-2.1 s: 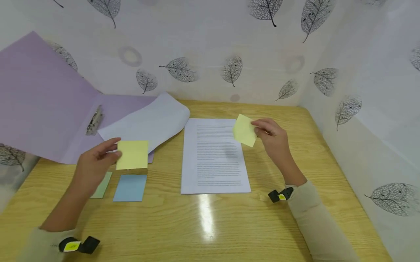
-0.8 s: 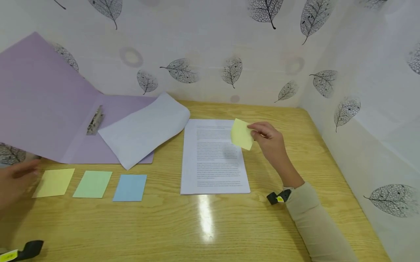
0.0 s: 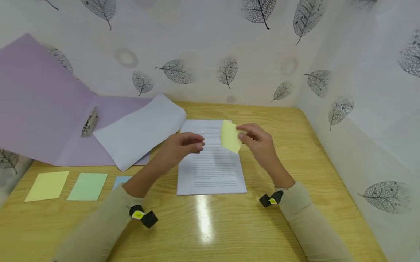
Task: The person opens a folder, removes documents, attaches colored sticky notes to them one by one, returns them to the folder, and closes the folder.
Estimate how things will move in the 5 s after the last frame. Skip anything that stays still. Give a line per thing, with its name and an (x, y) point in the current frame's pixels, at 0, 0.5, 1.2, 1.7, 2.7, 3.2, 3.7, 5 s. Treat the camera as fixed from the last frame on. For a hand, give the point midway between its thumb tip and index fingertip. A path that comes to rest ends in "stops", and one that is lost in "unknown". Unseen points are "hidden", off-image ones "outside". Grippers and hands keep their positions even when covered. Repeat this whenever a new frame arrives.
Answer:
single yellow sticky note: (230, 137) (226, 141) (217, 146) (219, 148) (211, 162) stops
left hand: (201, 144) (214, 135) (211, 136) (211, 137) (201, 153) (200, 154) (202, 151) (105, 124)
right hand: (237, 132) (231, 137) (221, 144) (229, 139) (218, 151) (218, 153) (213, 152) (231, 149)

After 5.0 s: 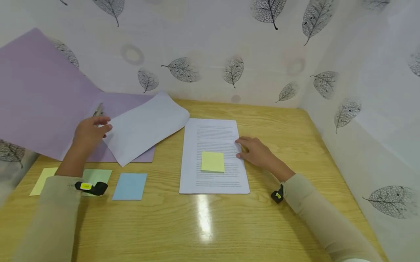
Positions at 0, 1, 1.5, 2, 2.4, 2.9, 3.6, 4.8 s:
left hand: (111, 121) (109, 124) (111, 126) (113, 128) (113, 127) (113, 128) (127, 125) (191, 148)

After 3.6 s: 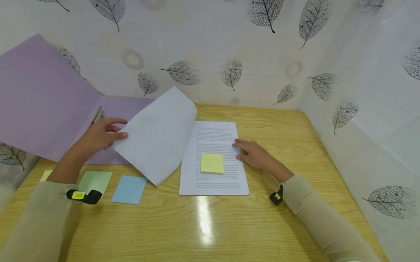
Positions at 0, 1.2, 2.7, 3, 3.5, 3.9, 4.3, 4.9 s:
stapled white printed document: (213, 156) (212, 156) (213, 157) (213, 157) (211, 156) (213, 156) (215, 156) (213, 147)
left hand: (127, 128) (190, 150) (213, 146) (188, 134) (189, 130) (190, 130) (191, 133) (190, 125)
right hand: (234, 151) (235, 151) (237, 146) (237, 147) (236, 146) (236, 146) (237, 145) (239, 139)

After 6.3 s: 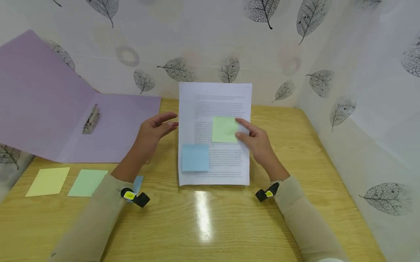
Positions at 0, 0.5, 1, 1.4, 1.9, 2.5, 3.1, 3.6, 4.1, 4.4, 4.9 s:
stapled white printed document: (215, 134) (220, 132) (219, 133) (218, 134) (218, 135) (226, 133) (228, 140) (221, 142) (217, 147) (215, 142) (214, 142)
purple folder with metal clip: (72, 115) (72, 115) (72, 115) (70, 116) (81, 118) (113, 123) (144, 129) (156, 133) (160, 136) stops
left hand: (172, 118) (83, 129) (14, 143) (14, 143) (42, 142) (85, 147) (122, 154) (134, 160) (138, 163) stops
right hand: (236, 126) (241, 123) (240, 124) (239, 124) (240, 125) (247, 123) (247, 129) (238, 132) (235, 138) stops

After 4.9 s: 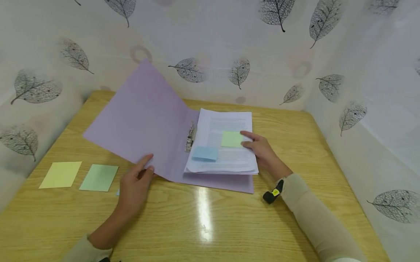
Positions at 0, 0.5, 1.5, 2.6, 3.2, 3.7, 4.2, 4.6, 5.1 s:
stapled white printed document: (222, 142) (221, 146) (220, 150) stops
left hand: (152, 161) (153, 162) (154, 162) (157, 165) (199, 133) (199, 111) (194, 120) (195, 118) (192, 128)

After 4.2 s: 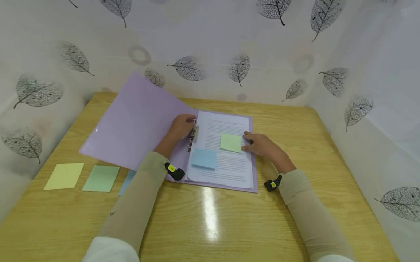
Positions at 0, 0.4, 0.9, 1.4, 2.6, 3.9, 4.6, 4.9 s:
purple folder with metal clip: (165, 131) (165, 131) (165, 131) (165, 131) (165, 131) (177, 138) (175, 138) (179, 137)
left hand: (194, 119) (194, 117) (191, 127) (190, 132) (189, 142) (94, 125) (101, 130) (131, 129)

